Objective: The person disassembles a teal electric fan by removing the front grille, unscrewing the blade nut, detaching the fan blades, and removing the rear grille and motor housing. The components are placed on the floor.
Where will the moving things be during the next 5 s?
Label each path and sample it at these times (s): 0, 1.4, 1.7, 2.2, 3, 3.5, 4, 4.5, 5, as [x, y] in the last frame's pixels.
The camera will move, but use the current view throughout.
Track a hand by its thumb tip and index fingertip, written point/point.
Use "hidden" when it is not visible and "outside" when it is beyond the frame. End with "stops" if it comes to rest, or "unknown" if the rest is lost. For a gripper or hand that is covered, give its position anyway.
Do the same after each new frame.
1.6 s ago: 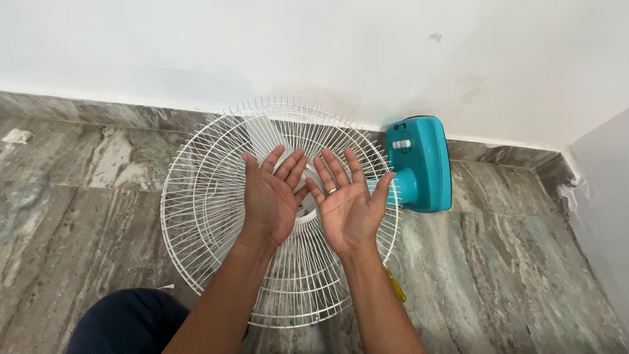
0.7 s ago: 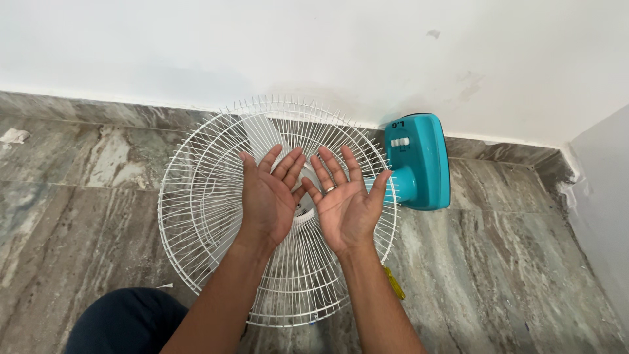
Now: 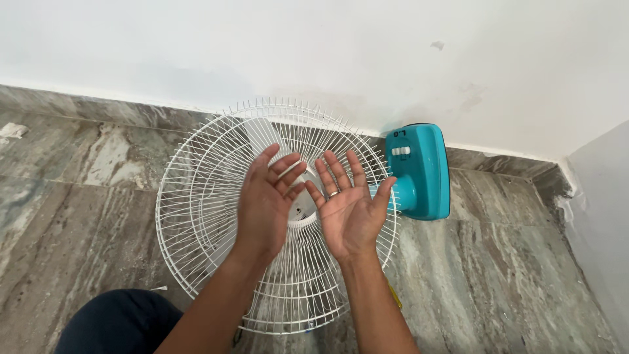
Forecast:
white wire front grille: [283, 211] [281, 201] [280, 200] [285, 198] [283, 194] [286, 189] stops
left hand: [261, 158]/[279, 146] [193, 176]/[170, 148] [187, 176]/[167, 157] [190, 174]/[170, 157] [174, 177]/[162, 160] [171, 179]/[164, 159] [174, 176]/[173, 157] [175, 174]/[171, 159] [177, 171]/[166, 155]
right hand: [397, 178]/[348, 152] [386, 199]/[381, 199] [386, 193]/[382, 200] [390, 192]/[382, 200] [387, 200]/[387, 193] [391, 201]/[387, 198] [388, 199]/[389, 199] stops

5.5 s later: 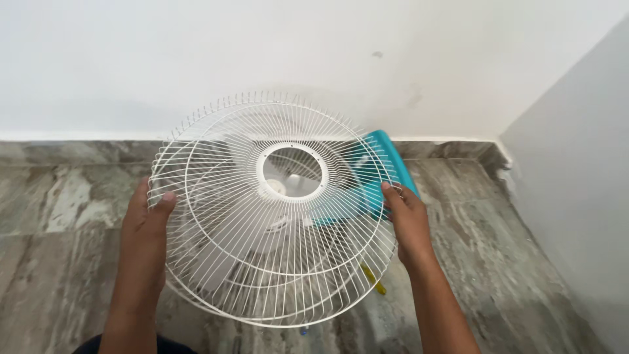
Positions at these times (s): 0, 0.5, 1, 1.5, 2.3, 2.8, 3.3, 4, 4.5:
white wire front grille: [285, 190] [443, 201] [562, 242] [525, 257] [493, 249] stops
white round blade nut: [274, 188] [274, 188] [274, 188] [274, 188] [274, 188] [274, 188] [274, 188] [274, 188] [292, 191]
translucent three-blade fan propeller: [270, 199] [270, 199] [270, 199] [270, 199] [270, 199] [270, 199] [270, 199] [287, 199] [289, 198]
left hand: [172, 194]/[155, 174] [367, 211]/[334, 186] [517, 247]/[473, 221] [527, 246]/[516, 222] [453, 266]/[439, 244] [473, 251]/[454, 220] [310, 198]/[303, 172] [291, 200]/[279, 178] [291, 200]/[280, 173]
right hand: [387, 187]/[383, 186] [613, 213]/[608, 207] outside [532, 273]/[526, 256] [471, 302]/[460, 296] [483, 288]/[473, 282] [402, 224]/[395, 219] [298, 200]/[301, 178] [292, 197]/[291, 175]

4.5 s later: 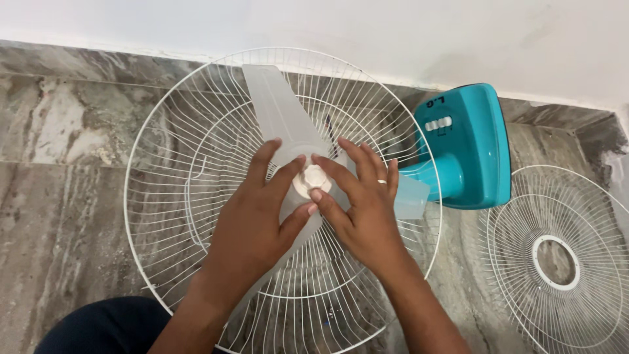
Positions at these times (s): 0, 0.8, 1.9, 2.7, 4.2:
left hand: [312, 206]/[299, 158] [311, 220]/[298, 164] [315, 224]/[307, 171] [314, 223]/[293, 155] [314, 229]/[302, 161]
right hand: [313, 196]/[317, 160] [312, 199]/[311, 170] [304, 198]/[321, 180] [301, 200]/[307, 175] [300, 191]/[317, 172]

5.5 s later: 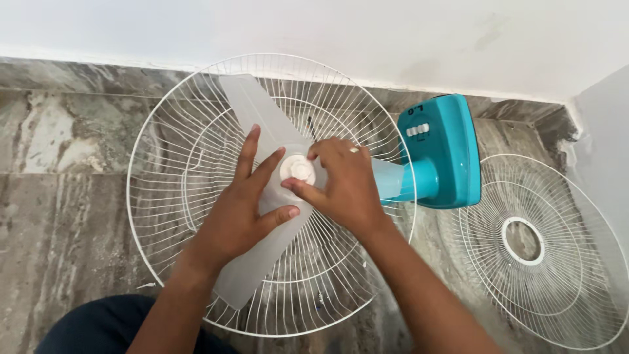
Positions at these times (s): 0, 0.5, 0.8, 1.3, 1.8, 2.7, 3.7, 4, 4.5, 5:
white round blade nut: [298, 171] [302, 169] [300, 169] [303, 173] [301, 175] [300, 173] [288, 175] [284, 175] [300, 178] [301, 175]
translucent three-blade fan propeller: [294, 181] [296, 180] [296, 180] [298, 183] [296, 185] [295, 183] [283, 194] [279, 193] [293, 186] [294, 184]
left hand: [300, 212]/[283, 152] [303, 207]/[290, 151] [301, 209]/[291, 154] [303, 214]/[286, 152] [302, 217]/[289, 154] [301, 213]/[271, 147] [295, 219]/[276, 150] [297, 215]/[272, 148] [299, 215]/[291, 162] [301, 209]/[290, 164]
right hand: [289, 185]/[314, 166] [288, 183]/[298, 157] [290, 178]/[293, 155] [308, 184]/[292, 149] [318, 187]/[307, 158] [296, 189]/[292, 164] [284, 184]/[310, 172] [278, 163]/[302, 173] [299, 197]/[298, 162] [294, 189]/[296, 166]

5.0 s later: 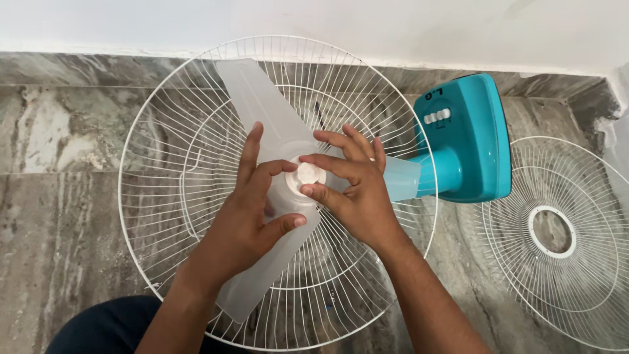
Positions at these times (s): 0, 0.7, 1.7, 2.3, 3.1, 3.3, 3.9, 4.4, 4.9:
left hand: [308, 218]/[294, 165] [310, 217]/[293, 161] [313, 218]/[288, 161] [316, 224]/[291, 171] [313, 212]/[293, 162] [314, 211]/[297, 163] [317, 208]/[291, 158] [314, 210]/[286, 155] [316, 208]/[291, 155]
right hand: [299, 192]/[301, 165] [297, 186]/[306, 158] [301, 189]/[301, 160] [301, 194]/[303, 163] [298, 188]/[311, 161] [301, 190]/[308, 152] [304, 187]/[303, 158] [299, 189]/[307, 157] [306, 188]/[301, 157]

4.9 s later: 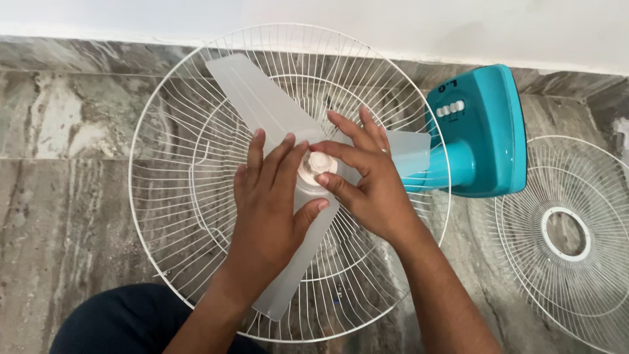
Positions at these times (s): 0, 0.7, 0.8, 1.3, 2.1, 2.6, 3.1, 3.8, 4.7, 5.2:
right hand: [316, 181]/[312, 149] [318, 184]/[315, 145] [320, 180]/[314, 147] [315, 179]/[316, 150] [321, 176]/[313, 148] [316, 180]/[327, 155] [313, 191]/[324, 138] [325, 186]/[332, 170] [322, 189]/[324, 152] [317, 187]/[334, 164]

